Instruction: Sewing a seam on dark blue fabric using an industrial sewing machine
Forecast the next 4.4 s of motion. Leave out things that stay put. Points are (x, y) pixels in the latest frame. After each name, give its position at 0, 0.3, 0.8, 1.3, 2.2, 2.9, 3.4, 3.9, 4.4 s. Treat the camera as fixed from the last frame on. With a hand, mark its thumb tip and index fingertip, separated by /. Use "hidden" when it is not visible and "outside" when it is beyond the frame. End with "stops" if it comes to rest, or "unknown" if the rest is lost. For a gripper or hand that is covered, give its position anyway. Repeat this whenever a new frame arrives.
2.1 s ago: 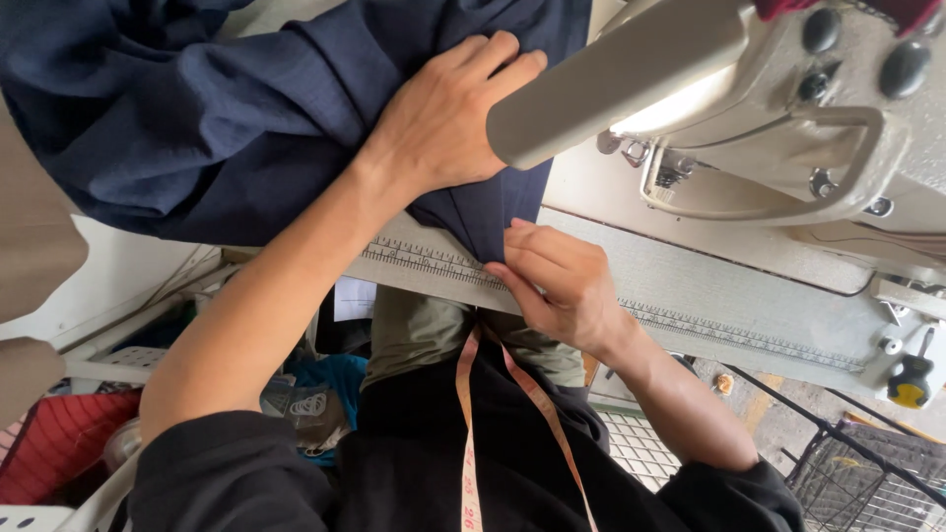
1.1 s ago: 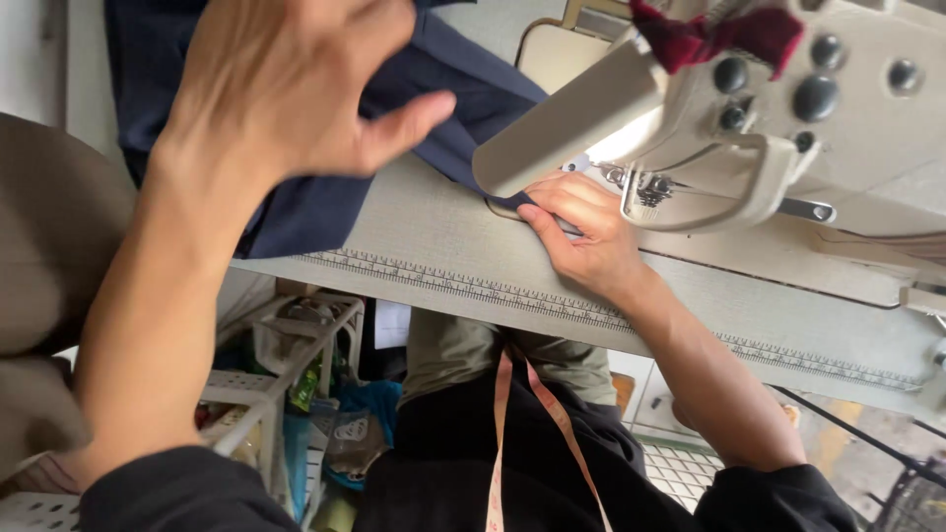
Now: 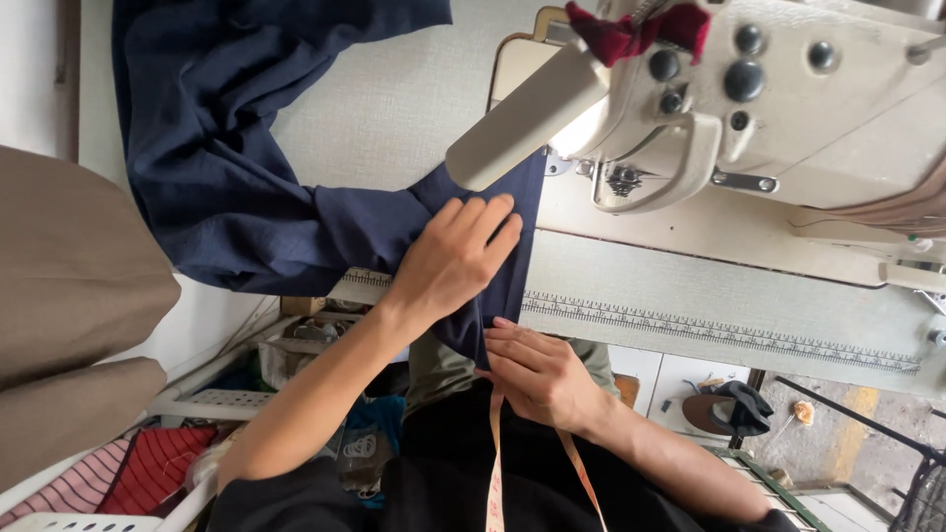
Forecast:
dark blue fabric trousers: (266, 207) (266, 213) (263, 208) (264, 213) (273, 220) (257, 192) (255, 202) (256, 199) (250, 187)
left hand: (494, 222)/(520, 216) (519, 223)/(511, 238) (511, 217)/(501, 238) (510, 226)/(510, 232) unknown
right hand: (478, 366)/(479, 357) (473, 367)/(476, 358) (703, 177)/(708, 199) (557, 240)/(581, 215) (690, 210)/(740, 178) (502, 369)/(499, 360) (512, 338)/(514, 306) (506, 355)/(508, 347) (493, 347)/(493, 340)

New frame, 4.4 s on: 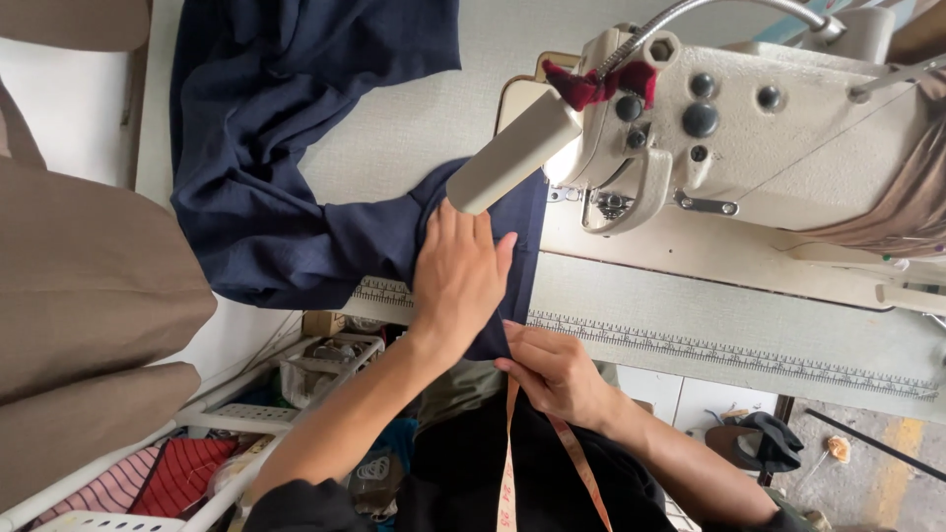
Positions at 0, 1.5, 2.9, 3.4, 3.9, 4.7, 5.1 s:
dark blue fabric trousers: (281, 214) (291, 230) (328, 203) (332, 189) (290, 180) (280, 252) (276, 254)
black thread snips: hidden hidden hidden hidden hidden (561, 337) (507, 346)
left hand: (507, 234)/(479, 204) (499, 264)/(516, 247) (537, 201)/(518, 162) (543, 213)/(530, 132) (494, 240)/(474, 214) (457, 364)/(451, 365) (457, 358)/(453, 358)
right hand: (497, 364)/(498, 357) (485, 360)/(482, 350) (502, 277)/(493, 263) unknown

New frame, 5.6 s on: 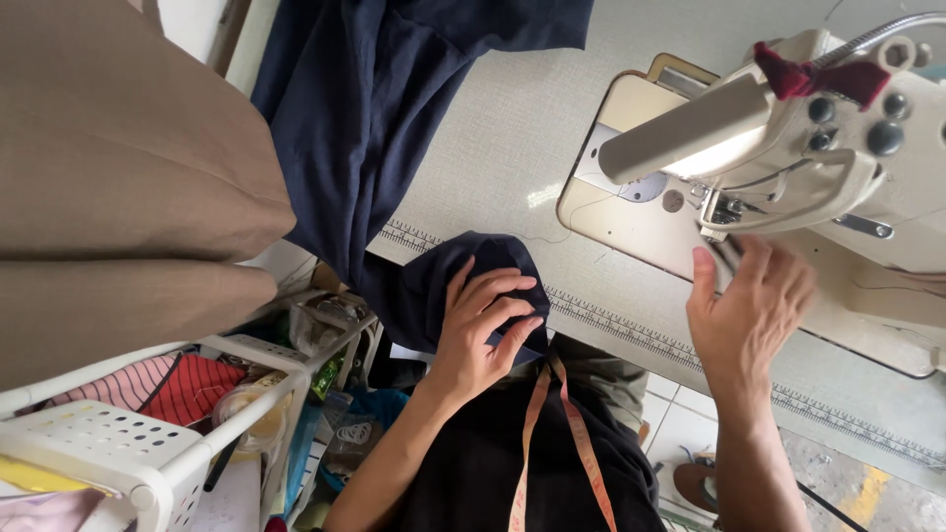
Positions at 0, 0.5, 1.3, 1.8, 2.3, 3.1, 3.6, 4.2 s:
dark blue fabric trousers: (362, 185) (361, 192) (361, 271) (333, 296) (358, 286) (368, 293) (396, 124) (385, 140)
black thread snips: (726, 256) (780, 224) stops
left hand: (539, 318)/(532, 317) (517, 382)/(503, 364) (330, 438)/(314, 430) (319, 515)/(337, 488) (353, 466)/(337, 471) (325, 506)/(337, 490) (616, 233)/(625, 172) (630, 211)/(618, 217)
right hand: (704, 250)/(744, 242) (491, 304)/(470, 285) (590, 359)/(593, 356) (446, 444)/(436, 436) (570, 406)/(582, 373) (504, 419)/(508, 413) (586, 323)/(580, 330) (590, 319)/(581, 324)

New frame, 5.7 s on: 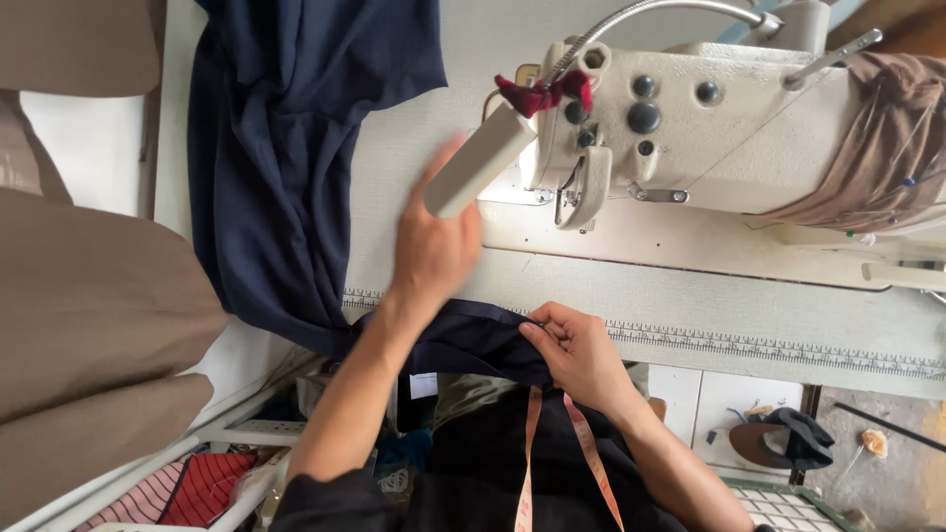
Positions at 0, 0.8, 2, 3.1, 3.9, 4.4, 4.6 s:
dark blue fabric trousers: (288, 207) (294, 289) (317, 196) (336, 89) (316, 151) (304, 187) (302, 185)
left hand: (464, 190)/(462, 147) (435, 366)/(437, 362) (516, 235)/(515, 224) (506, 235)/(524, 214) (509, 233)/(515, 231) (496, 245)/(504, 230) (492, 246)/(503, 231)
right hand: (528, 329)/(522, 334) (518, 378)/(511, 365) (542, 260)/(558, 259) (549, 274)/(560, 265) (543, 268)/(550, 268) (535, 286)/(522, 276) (531, 295)/(513, 278)

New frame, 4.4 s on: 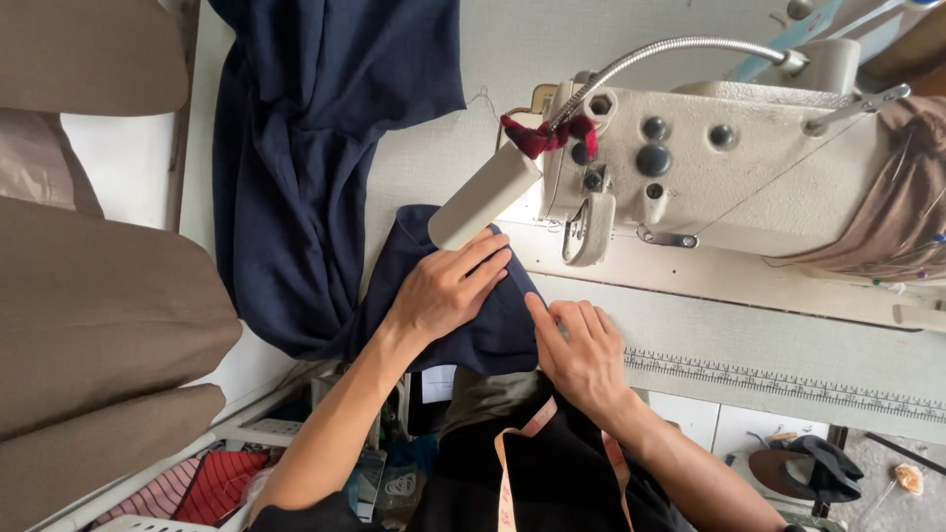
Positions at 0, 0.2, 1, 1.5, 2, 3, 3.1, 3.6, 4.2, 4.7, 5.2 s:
dark blue fabric trousers: (318, 207) (316, 205) (323, 203) (326, 194) (315, 196) (273, 197) (293, 223) (305, 217) (319, 207) (298, 208) (295, 215)
left hand: (506, 268)/(515, 254) (502, 269)/(514, 255) (517, 235)/(526, 220) (517, 238)/(524, 225) (510, 243)/(517, 226) (522, 238)/(528, 224) (524, 238)/(525, 224) (509, 247)/(508, 239) (499, 240)/(504, 227) (496, 240)/(497, 231) (504, 248)/(493, 248)
right hand: (544, 312)/(531, 302) (539, 321)/(521, 303) (565, 293)/(550, 269) (558, 294)/(541, 270) (558, 297)/(531, 274) (226, 281)/(234, 267) (273, 240)/(272, 191) (381, 155)/(366, 89) (417, 96)/(420, 103) (338, 85)/(363, 117) (388, 81)/(330, 143)

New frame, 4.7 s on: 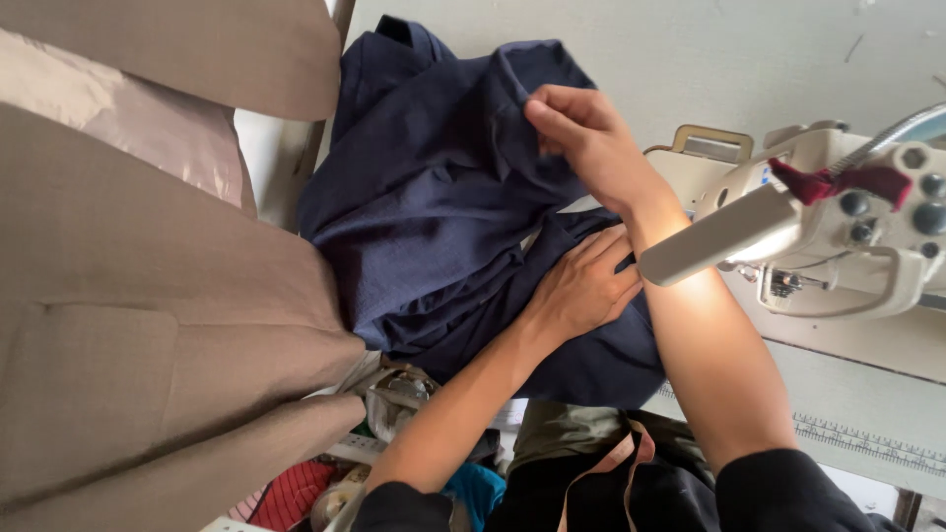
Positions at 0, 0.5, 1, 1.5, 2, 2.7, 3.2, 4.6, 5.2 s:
dark blue fabric trousers: (451, 222) (446, 228) (455, 218) (600, 150) (542, 166) (485, 218) (485, 218) (478, 216) (473, 168)
left hand: (644, 271)/(645, 262) (638, 279)/(624, 279) (632, 288)/(637, 277) (660, 267)/(656, 268) (647, 271)/(647, 267) (656, 274)/(675, 253) (650, 279)/(666, 261) (664, 263)/(684, 234) (689, 222)/(700, 215)
right hand: (526, 104)/(543, 137) (605, 104)/(527, 160) (521, 152)/(541, 160) (689, 320)/(709, 282) (685, 333)/(683, 307) (706, 332)/(688, 306) (712, 334)/(692, 306) (704, 330)/(686, 296) (690, 306)/(689, 271)

